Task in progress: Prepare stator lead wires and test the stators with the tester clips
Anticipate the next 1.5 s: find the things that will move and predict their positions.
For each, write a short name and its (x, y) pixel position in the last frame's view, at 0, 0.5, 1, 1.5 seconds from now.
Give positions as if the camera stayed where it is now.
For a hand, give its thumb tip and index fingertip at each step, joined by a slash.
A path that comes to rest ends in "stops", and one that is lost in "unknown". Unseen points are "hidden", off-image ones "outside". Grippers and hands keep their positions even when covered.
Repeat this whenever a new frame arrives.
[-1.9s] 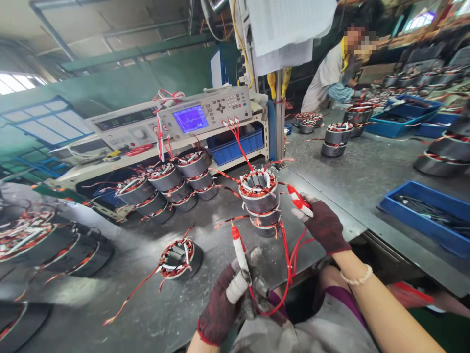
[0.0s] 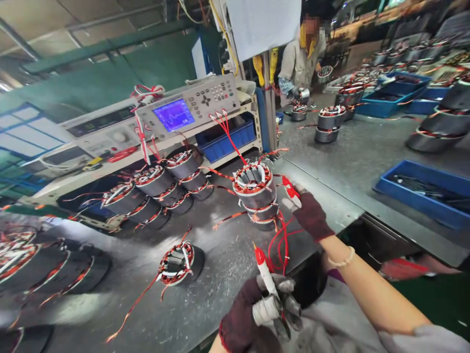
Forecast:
red and white test clip: (265, 273) (260, 261) (227, 240) (230, 242)
red and white test clip: (292, 192) (292, 196) (291, 231) (294, 233)
left hand: (280, 310)/(288, 289) (274, 286)/(278, 274) (239, 250)/(243, 239) (240, 257)/(247, 244)
right hand: (287, 199)/(292, 184) (288, 202)/(291, 195) (292, 236)/(290, 225) (304, 237)/(303, 242)

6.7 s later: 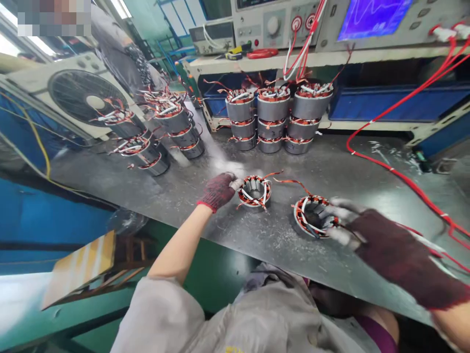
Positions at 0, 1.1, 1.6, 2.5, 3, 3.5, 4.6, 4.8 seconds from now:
copper-wound steel stator: (254, 194) (273, 230) (275, 233) (274, 233) (277, 232) (290, 231) stops
left hand: (238, 182)/(236, 182) (261, 250)/(273, 234) (248, 226)/(258, 217) (254, 216)/(258, 212) (266, 225)/(271, 219) (283, 238)/(289, 230) (284, 235)/(290, 221) (283, 232)/(290, 220)

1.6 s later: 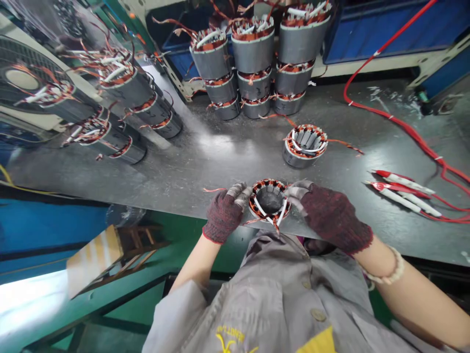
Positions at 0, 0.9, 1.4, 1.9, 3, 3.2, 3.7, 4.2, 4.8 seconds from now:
copper-wound steel stator: (269, 203) (269, 204) (272, 202) (285, 199) (290, 197) (288, 197) (274, 191) (278, 190) (275, 192)
left hand: (241, 200)/(251, 190) (245, 190)/(250, 185) (259, 197)/(264, 190) (278, 206)/(283, 198) (279, 204)/(284, 189) (278, 201)/(284, 188) (264, 174)/(268, 152) (289, 192)/(282, 166) (249, 175)/(253, 168)
right hand: (300, 202)/(286, 193) (298, 203)/(283, 192) (298, 191)/(293, 185) unknown

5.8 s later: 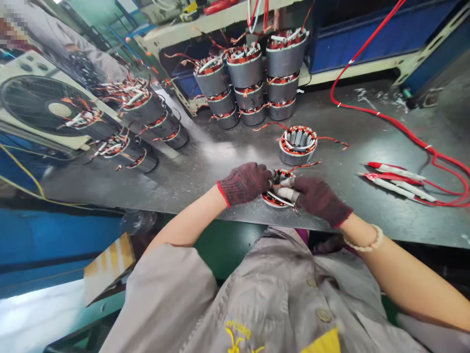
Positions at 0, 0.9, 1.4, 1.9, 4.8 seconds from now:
copper-wound steel stator: (279, 190) (302, 202) (323, 186) (319, 194) (336, 178)
left hand: (264, 184)/(264, 186) (299, 231)/(278, 188) (330, 180)/(322, 154) (333, 202)/(319, 164) (343, 196)/(350, 189)
right hand: (278, 193)/(274, 193) (348, 198)/(327, 196) outside (338, 216)/(327, 209) outside

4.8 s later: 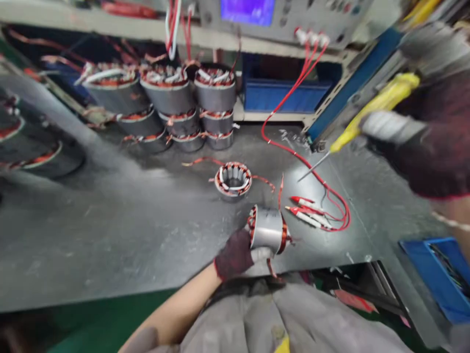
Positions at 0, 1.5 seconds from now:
yellow-handled screwdriver: (363, 120) (205, 230)
right hand: (366, 124)/(403, 43) (206, 233)/(170, 221)

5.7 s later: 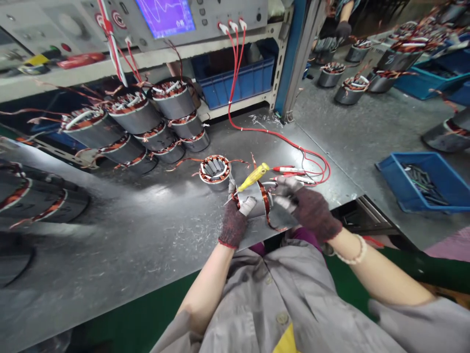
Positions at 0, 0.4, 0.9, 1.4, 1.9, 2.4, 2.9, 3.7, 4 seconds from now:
copper-wound steel stator: hidden (253, 202) (253, 203) (233, 212) (172, 237) (150, 240) (148, 242) (185, 234) (204, 242)
yellow-handled screwdriver: hidden (256, 180) (245, 187) (278, 158) (240, 178) stops
yellow and black pliers: (33, 65) (33, 65) (33, 65) (33, 65) (33, 65) (35, 72) (15, 73) (256, 216) (266, 222)
right hand: (274, 197)/(273, 179) (275, 210)/(273, 190) (265, 184)/(251, 174) (289, 166)/(280, 155) (241, 155)/(239, 154) (19, 89)/(14, 67) outside (269, 231)/(253, 221) (269, 245)/(256, 222)

